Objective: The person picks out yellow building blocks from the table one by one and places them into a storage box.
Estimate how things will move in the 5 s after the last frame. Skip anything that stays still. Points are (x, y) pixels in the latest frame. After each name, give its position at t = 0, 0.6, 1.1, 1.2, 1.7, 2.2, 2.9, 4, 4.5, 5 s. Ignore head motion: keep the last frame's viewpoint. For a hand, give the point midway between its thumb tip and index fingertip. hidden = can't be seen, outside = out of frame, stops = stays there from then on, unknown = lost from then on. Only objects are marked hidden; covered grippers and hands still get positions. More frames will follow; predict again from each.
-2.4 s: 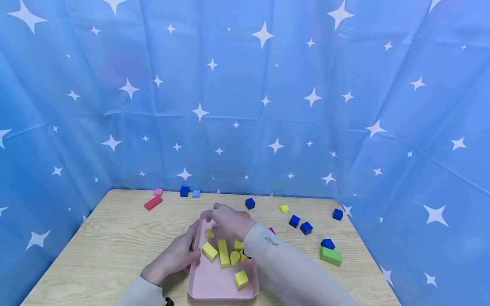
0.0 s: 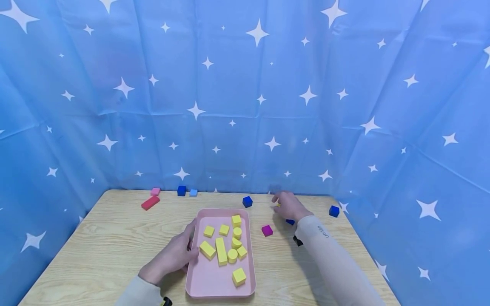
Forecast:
yellow half-cylinder block: (279, 205) (279, 204) (278, 206) (278, 206) (276, 208) (275, 207) (269, 208) (252, 230) (241, 246) (226, 264)
right hand: (279, 206) (282, 205) (277, 209) (276, 210) (280, 211) (279, 210) (271, 211) (253, 235) (243, 251) (226, 270)

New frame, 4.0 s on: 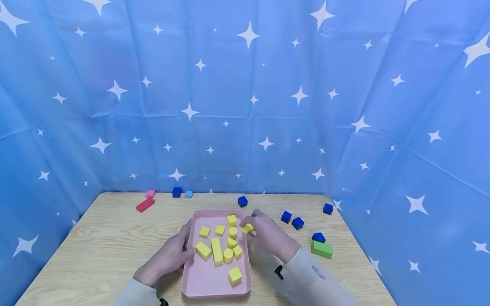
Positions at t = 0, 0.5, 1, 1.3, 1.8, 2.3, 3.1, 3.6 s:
yellow half-cylinder block: (247, 229) (236, 245) (221, 263) (213, 271) (206, 274) (207, 278) stops
right hand: (248, 233) (239, 250) (222, 269) (214, 278) (205, 282) (208, 280) (232, 263) (253, 251)

